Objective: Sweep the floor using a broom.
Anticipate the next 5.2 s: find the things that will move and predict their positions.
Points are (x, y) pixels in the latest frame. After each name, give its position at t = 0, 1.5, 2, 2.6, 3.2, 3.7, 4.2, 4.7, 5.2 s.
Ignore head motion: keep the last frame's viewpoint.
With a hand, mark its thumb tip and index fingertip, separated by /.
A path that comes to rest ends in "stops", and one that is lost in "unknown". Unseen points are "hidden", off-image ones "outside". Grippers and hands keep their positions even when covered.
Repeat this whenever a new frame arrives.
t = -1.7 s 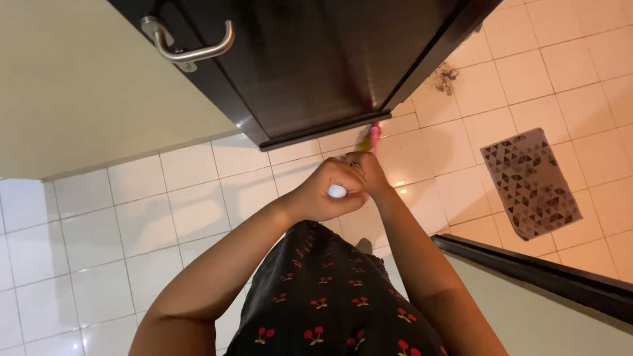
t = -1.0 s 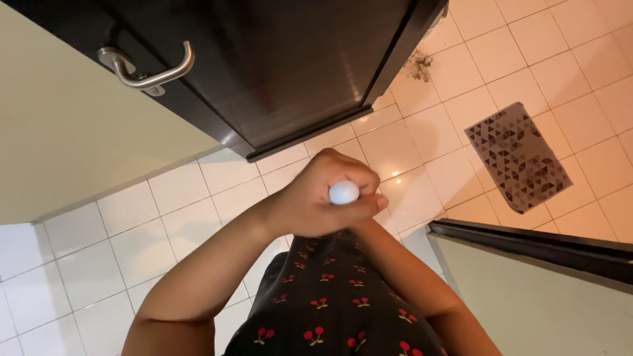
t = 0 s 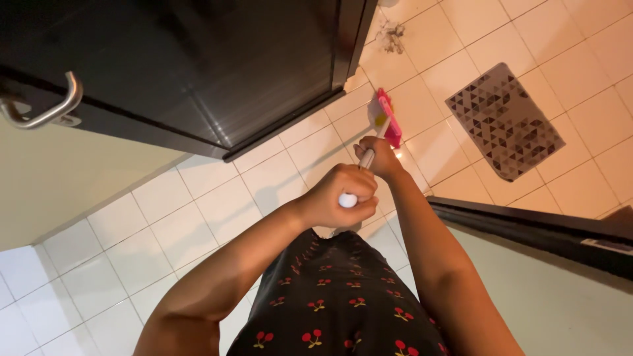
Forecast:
pink broom with pale handle: (367, 160) (420, 157) (423, 103) (426, 43) outside outside outside (541, 50) outside
left hand: (375, 200)/(348, 200) (555, 157)/(487, 163) (470, 106)/(429, 115) (480, 15)/(448, 26) outside outside outside outside outside
right hand: (358, 151)/(367, 156) (410, 151)/(415, 153) (454, 117)/(418, 121) (414, 42)/(401, 55) outside outside outside (498, 85)/(496, 80) outside

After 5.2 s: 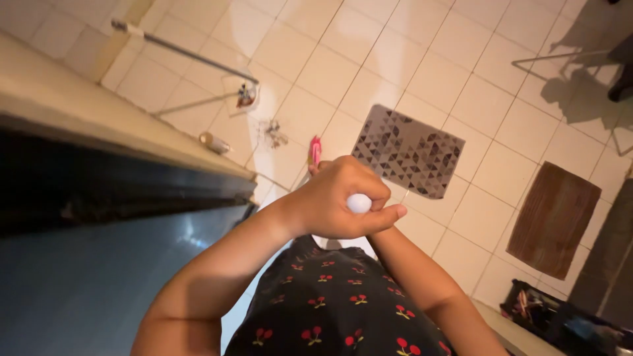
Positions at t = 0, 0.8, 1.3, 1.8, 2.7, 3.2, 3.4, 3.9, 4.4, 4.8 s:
pink broom with pale handle: (356, 201) (414, 119) outside outside outside outside outside outside outside outside
left hand: (400, 212)/(354, 214) (495, 130)/(444, 118) outside outside outside outside outside outside outside outside
right hand: (316, 167)/(324, 180) (403, 116)/(407, 131) outside outside/(628, 119) outside outside outside outside outside outside

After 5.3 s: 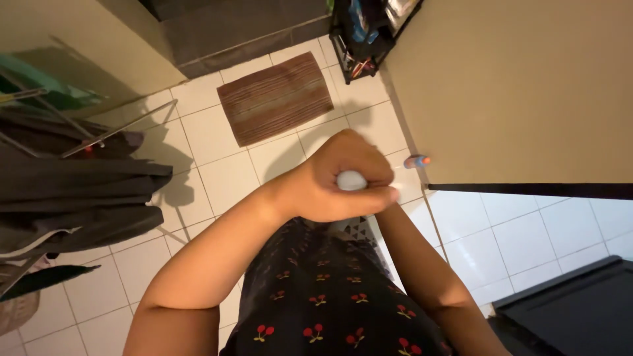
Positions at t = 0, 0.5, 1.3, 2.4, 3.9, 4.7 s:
pink broom with pale handle: (350, 180) (409, 153) (472, 134) (449, 152) (419, 246) (475, 315)
left hand: (392, 194)/(356, 193) (440, 163)/(415, 160) (511, 147)/(486, 141) (539, 163)/(505, 157) (438, 279)/(434, 262) outside/(481, 335)
right hand: (397, 198)/(353, 193) (371, 127)/(372, 129) (443, 116)/(425, 104) (415, 142)/(412, 141) (416, 235)/(420, 233) (467, 261)/(440, 218)

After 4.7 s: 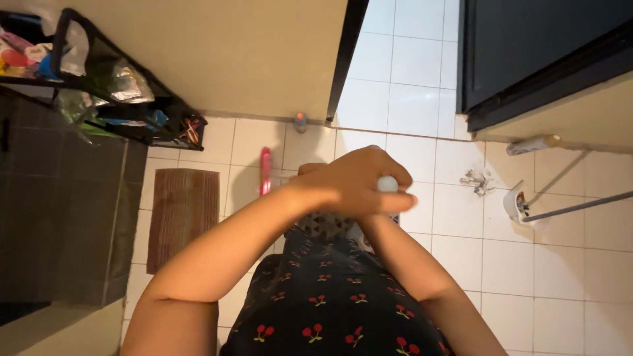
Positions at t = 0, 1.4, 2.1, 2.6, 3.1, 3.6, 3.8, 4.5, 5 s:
pink broom with pale handle: (384, 184) (485, 138) (473, 170) (574, 155) (514, 135) (488, 121) (525, 109) (458, 149) (532, 121)
left hand: (409, 205)/(393, 195) (536, 144)/(505, 147) (554, 174)/(533, 173) outside/(608, 154) (595, 135)/(564, 135) (592, 108)/(545, 99) outside/(567, 93) (529, 142)/(501, 131) (632, 135)/(565, 113)
right hand: (345, 161)/(307, 159) (447, 124)/(431, 133) (448, 166)/(448, 166) (578, 194)/(540, 178) (496, 153)/(489, 151) (457, 127)/(458, 124) (512, 101)/(492, 97) (448, 146)/(438, 146) (513, 105)/(505, 110)

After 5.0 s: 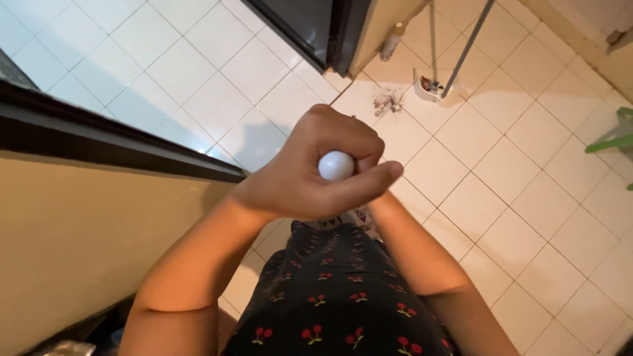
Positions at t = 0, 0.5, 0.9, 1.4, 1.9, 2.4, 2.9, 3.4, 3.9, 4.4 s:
pink broom with pale handle: (335, 165) (390, 190) (481, 231) outside outside outside outside outside outside outside
left hand: (393, 171)/(336, 186) (443, 207)/(403, 213) (597, 290)/(534, 274) outside outside outside outside outside outside outside
right hand: (320, 133)/(320, 140) (382, 158)/(362, 151) (450, 191)/(444, 189) (550, 281)/(544, 299) outside outside outside outside outside outside

